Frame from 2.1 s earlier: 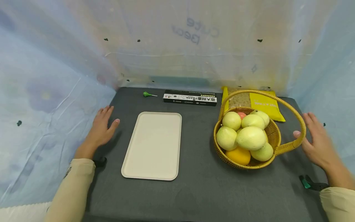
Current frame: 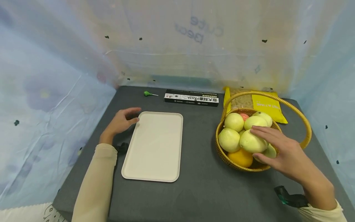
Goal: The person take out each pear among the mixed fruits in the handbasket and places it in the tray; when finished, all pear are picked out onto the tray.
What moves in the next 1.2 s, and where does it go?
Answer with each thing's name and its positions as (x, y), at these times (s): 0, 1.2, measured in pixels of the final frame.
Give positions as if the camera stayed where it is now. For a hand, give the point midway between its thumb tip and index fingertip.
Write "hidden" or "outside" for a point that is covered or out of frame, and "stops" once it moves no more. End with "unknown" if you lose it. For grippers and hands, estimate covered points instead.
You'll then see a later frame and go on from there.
pale green pear: (253, 141) (220, 125)
right hand: (251, 144) (220, 127)

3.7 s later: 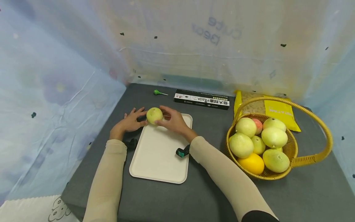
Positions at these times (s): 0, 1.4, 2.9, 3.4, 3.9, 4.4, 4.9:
pale green pear with stem: (241, 145) (241, 145) (241, 145) (241, 144) (243, 141) (224, 125) (205, 108)
right hand: (155, 114) (264, 162) (241, 145) (240, 144) (243, 140) (227, 124) (206, 106)

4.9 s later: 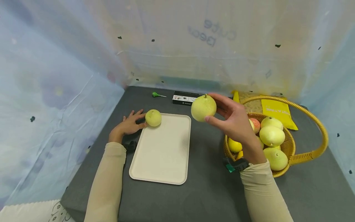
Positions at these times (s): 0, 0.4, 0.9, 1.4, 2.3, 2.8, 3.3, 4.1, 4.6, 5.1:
pale green pear with stem: (204, 109) (188, 100) (176, 105) (171, 117) stops
right hand: (204, 107) (188, 98) (175, 104) (169, 115) (171, 118) (189, 139) (249, 153) (274, 160) (270, 157) (269, 153)

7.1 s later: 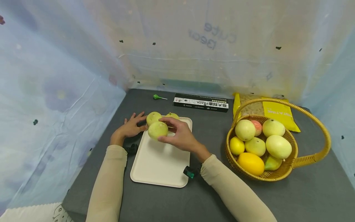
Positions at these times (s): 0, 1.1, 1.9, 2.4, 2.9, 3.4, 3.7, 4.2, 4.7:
pale green pear: (158, 130) (149, 136) stops
right hand: (156, 130) (146, 135) (159, 141) (214, 145) (250, 136) (245, 134) (243, 133) (241, 130) (240, 131)

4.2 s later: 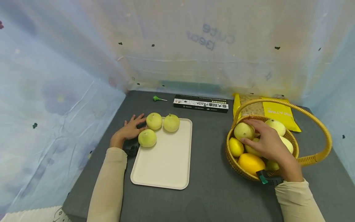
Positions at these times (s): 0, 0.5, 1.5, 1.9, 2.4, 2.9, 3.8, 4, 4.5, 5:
pale green pear: (244, 132) (244, 132) (219, 138) (194, 139) (176, 137) (168, 140) (165, 140) stops
right hand: (241, 130) (241, 131) (219, 139) (192, 138) (173, 137) (165, 140) (171, 143) (188, 147) (248, 146) (266, 144)

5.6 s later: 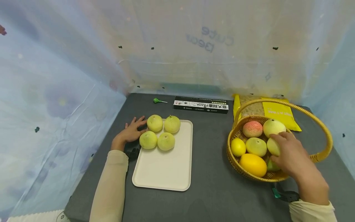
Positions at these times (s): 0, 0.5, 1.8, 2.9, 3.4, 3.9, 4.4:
pale green pear: (277, 146) (274, 142) (265, 140) (198, 146) (172, 150) (153, 158) (146, 160)
right hand: (271, 147) (271, 140) (263, 141) (196, 146) (169, 151) (150, 158) (142, 160)

